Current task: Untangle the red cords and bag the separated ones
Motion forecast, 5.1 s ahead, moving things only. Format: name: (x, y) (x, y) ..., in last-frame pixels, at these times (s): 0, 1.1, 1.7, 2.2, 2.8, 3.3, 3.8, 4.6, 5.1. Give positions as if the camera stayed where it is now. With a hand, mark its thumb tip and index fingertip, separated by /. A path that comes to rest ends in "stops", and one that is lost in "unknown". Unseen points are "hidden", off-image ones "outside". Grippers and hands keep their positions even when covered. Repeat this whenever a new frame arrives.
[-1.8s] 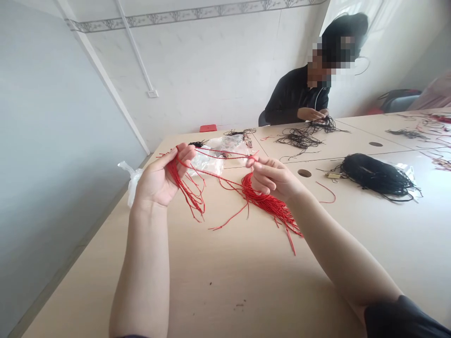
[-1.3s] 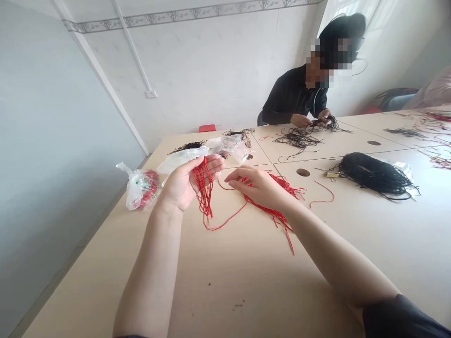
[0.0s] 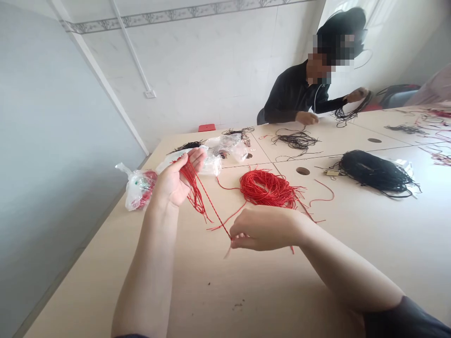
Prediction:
bunch of separated red cords: (193, 186) (221, 202) (212, 196) (211, 194) (214, 196) (194, 182) (202, 186) (205, 186) (228, 198)
single red cord: hidden hidden hidden hidden hidden hidden hidden (232, 182) (248, 187)
left hand: (187, 156)/(196, 147) (234, 180)/(244, 187) (216, 168)/(228, 175) (210, 160)/(220, 159) (209, 164)/(221, 157) (189, 158)/(197, 146) (194, 158)/(205, 147) (204, 160)/(215, 154) (238, 171)/(250, 178)
right hand: (234, 241)/(245, 246) (238, 178)/(231, 175) (236, 183)/(246, 195) (230, 186)/(242, 199) (215, 227)/(214, 234) (248, 180)/(240, 177) (246, 191)/(244, 187) (264, 156)/(259, 158) (251, 170)/(249, 166)

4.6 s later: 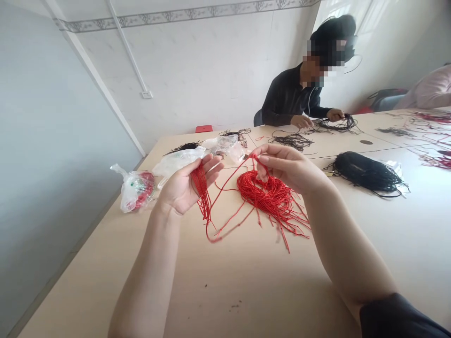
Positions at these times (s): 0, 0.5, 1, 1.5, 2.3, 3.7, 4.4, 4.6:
bunch of separated red cords: (202, 188) (225, 199) (225, 198) (223, 196) (222, 199) (219, 193) stops
single red cord: (229, 183) (244, 188) (244, 193) (245, 196) (240, 186) (237, 178) (240, 179) (236, 177)
left hand: (201, 161)/(212, 156) (235, 172)/(247, 179) (243, 184)/(251, 181) (246, 180)/(245, 187) (236, 173)/(243, 189) (241, 178)/(238, 176) unknown
right hand: (260, 158)/(255, 159) (248, 171)/(246, 167) (246, 169)/(247, 166) (245, 174)/(239, 171) (250, 172)/(247, 166) (246, 174)/(234, 170) (246, 166)/(239, 165) (246, 168)/(244, 167)

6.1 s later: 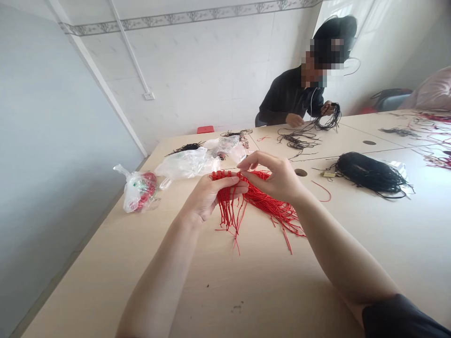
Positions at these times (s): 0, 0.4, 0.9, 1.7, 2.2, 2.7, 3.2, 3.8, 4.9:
bunch of separated red cords: (226, 197) (223, 196) (221, 193) (220, 192) (220, 189) (221, 191) (219, 192) (224, 193) (222, 197)
single red cord: (239, 184) (237, 179) (234, 179) (233, 178) (234, 174) (235, 178) (237, 176) (238, 178) (242, 188)
right hand: (247, 174)/(241, 171) (246, 173)/(243, 171) (247, 173)/(240, 170) (244, 172)/(238, 164) (241, 170)/(239, 167) (240, 171)/(240, 169) (246, 169)/(243, 167) (244, 169)/(231, 166) (249, 177)/(247, 176)

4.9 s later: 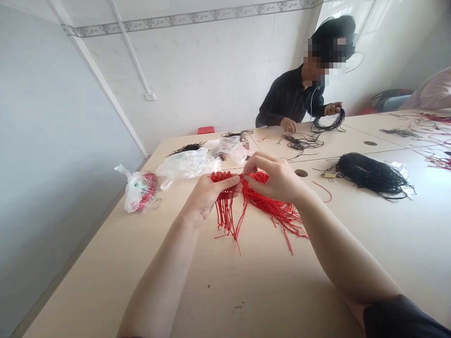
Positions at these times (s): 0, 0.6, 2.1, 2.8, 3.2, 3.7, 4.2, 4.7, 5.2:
bunch of separated red cords: (223, 197) (223, 195) (216, 187) (220, 189) (220, 190) (224, 183) (227, 184) (227, 188) (230, 190)
single red cord: (243, 188) (239, 187) (231, 176) (241, 178) (243, 179) (240, 178) (241, 180) (241, 183) (243, 190)
left hand: (242, 180)/(241, 181) (242, 178)/(242, 176) (233, 171)/(231, 181) (237, 170)/(233, 180) (238, 174)/(237, 179) (244, 180)/(237, 188) (244, 179)/(235, 190) (244, 182)/(236, 195) (245, 195)/(232, 200)
right hand: (250, 177)/(248, 176) (248, 174)/(247, 175) (235, 175)/(227, 171) (240, 176)/(238, 173) (241, 172)/(240, 172) (242, 171)/(243, 167) (243, 172)/(243, 170) (245, 178)/(245, 176) (249, 191)/(249, 187)

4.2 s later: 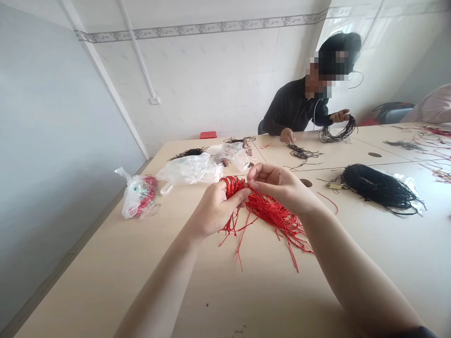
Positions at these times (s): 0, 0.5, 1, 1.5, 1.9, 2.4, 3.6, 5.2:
bunch of separated red cords: (233, 195) (233, 199) (236, 202) (232, 201) (228, 191) (229, 192) (219, 191) (225, 196)
single red cord: (249, 192) (248, 194) (250, 202) (246, 201) (240, 187) (240, 187) (235, 186) (241, 193)
left hand: (251, 191)/(241, 201) (252, 193)/(243, 207) (252, 208)/(238, 213) (252, 198)/(242, 208) (248, 186)/(230, 201) (248, 189)/(236, 200) (233, 173)/(233, 184) (239, 178)/(234, 190)
right hand: (251, 184)/(250, 181) (253, 189)/(253, 187) (257, 204)/(257, 200) (253, 196)/(248, 194) (246, 183)/(241, 175) (246, 186)/(248, 171) (240, 185)/(237, 185) (250, 183)/(250, 188)

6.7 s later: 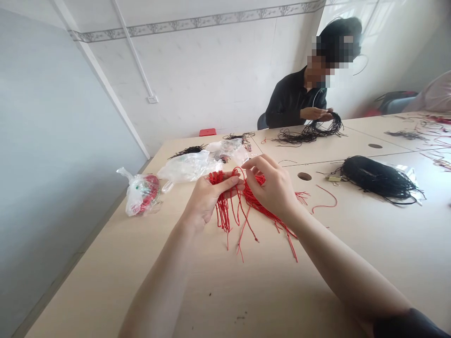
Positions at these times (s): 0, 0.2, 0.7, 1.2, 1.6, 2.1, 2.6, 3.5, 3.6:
single red cord: (240, 188) (231, 182) (229, 182) (228, 181) (231, 183) (237, 191) (234, 185) (241, 196) (241, 197)
left hand: (241, 177)/(240, 174) (234, 170)/(234, 169) (236, 171)/(234, 168) (232, 170)/(232, 167) (227, 166)/(233, 166) (245, 186)/(246, 180) (236, 173)/(238, 172) (233, 169)/(252, 182) (241, 176)/(254, 184)
right hand: (251, 172)/(244, 171) (238, 179)/(239, 183) (237, 185)/(240, 192) (237, 190)/(240, 195) (250, 169)/(249, 180) (246, 176)/(239, 174) (252, 172)/(243, 171) (248, 179)/(236, 177) (248, 181)/(235, 177)

